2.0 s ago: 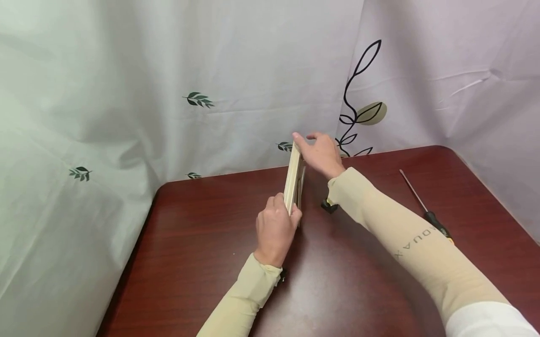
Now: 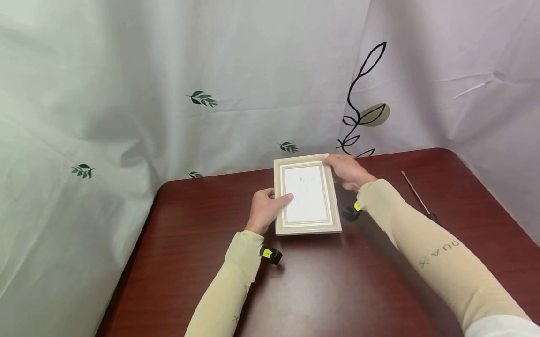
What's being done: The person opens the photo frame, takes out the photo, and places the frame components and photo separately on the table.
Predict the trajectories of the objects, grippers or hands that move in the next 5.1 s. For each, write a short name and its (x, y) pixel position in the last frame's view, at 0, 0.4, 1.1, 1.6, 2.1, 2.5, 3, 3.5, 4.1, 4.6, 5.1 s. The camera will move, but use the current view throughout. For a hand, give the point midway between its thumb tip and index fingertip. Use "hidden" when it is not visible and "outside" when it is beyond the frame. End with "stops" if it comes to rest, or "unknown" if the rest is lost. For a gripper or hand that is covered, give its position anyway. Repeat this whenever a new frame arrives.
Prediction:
cream wooden photo frame: (306, 194) (306, 197) (306, 201) (305, 203) (304, 204) (304, 204) (303, 205) (302, 204) (298, 201) (279, 200) (248, 204)
white photo with plant illustration: (304, 194) (304, 196) (304, 201) (303, 202) (302, 204) (302, 204) (306, 205) stops
clear plastic cover sheet: (304, 194) (304, 196) (304, 200) (303, 203) (301, 204) (301, 205) (306, 205) (306, 205) (315, 206) stops
left hand: (284, 194) (285, 197) (284, 202) (281, 204) (279, 210) (281, 213) (279, 213) (278, 212) (272, 200) (257, 201) (226, 207)
right hand: (319, 161) (318, 169) (321, 190) (320, 193) (319, 194) (319, 195) (318, 195) (316, 195) (314, 190) (295, 189) (262, 195)

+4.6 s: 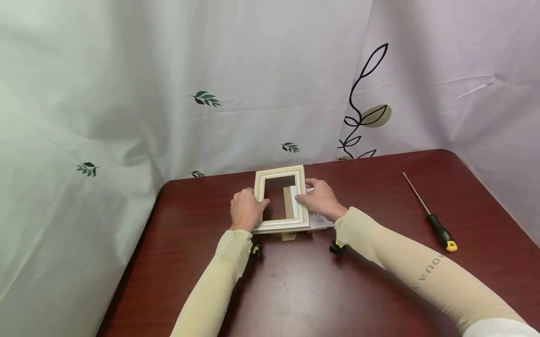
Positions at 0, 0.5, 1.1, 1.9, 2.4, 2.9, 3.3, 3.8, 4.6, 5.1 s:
cream wooden photo frame: (281, 199) (250, 203) (225, 210) (221, 213) stops
left hand: (259, 200) (228, 206) (200, 212) (195, 214) (195, 214) (198, 194) (235, 180) (284, 202) (297, 213) (298, 213)
right hand: (297, 188) (264, 194) (235, 206) (230, 212) (233, 209) (263, 187) (293, 186) (308, 206) (311, 216) (315, 213)

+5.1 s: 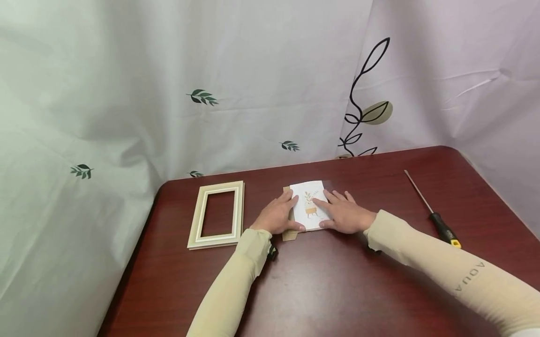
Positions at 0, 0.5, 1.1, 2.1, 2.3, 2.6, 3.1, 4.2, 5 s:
white photo with plant illustration: (310, 205) (310, 205) (310, 205) (310, 205) (310, 205) (310, 205) (311, 205) (319, 202) (333, 200)
clear plastic cover sheet: (322, 203) (331, 202) (351, 199) (374, 196) stops
right hand: (315, 213) (329, 210) (347, 207) (370, 204) (370, 202) (352, 198) (316, 206) (317, 209) (330, 209)

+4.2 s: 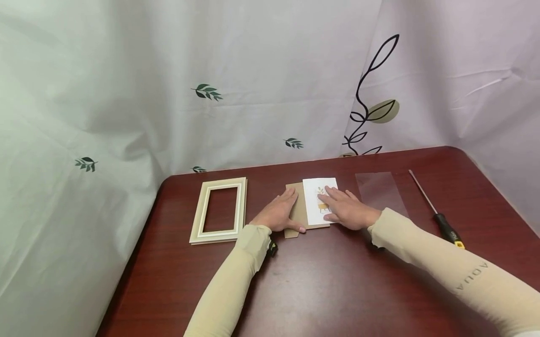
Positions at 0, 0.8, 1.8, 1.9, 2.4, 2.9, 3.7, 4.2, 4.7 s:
white photo with plant illustration: (322, 200) (336, 199) stops
brown backing board with stand: hidden (301, 205) (290, 203) stops
right hand: (320, 208) (333, 208) (333, 209) (333, 209) (332, 207) (332, 208) (364, 197) (364, 198) unknown

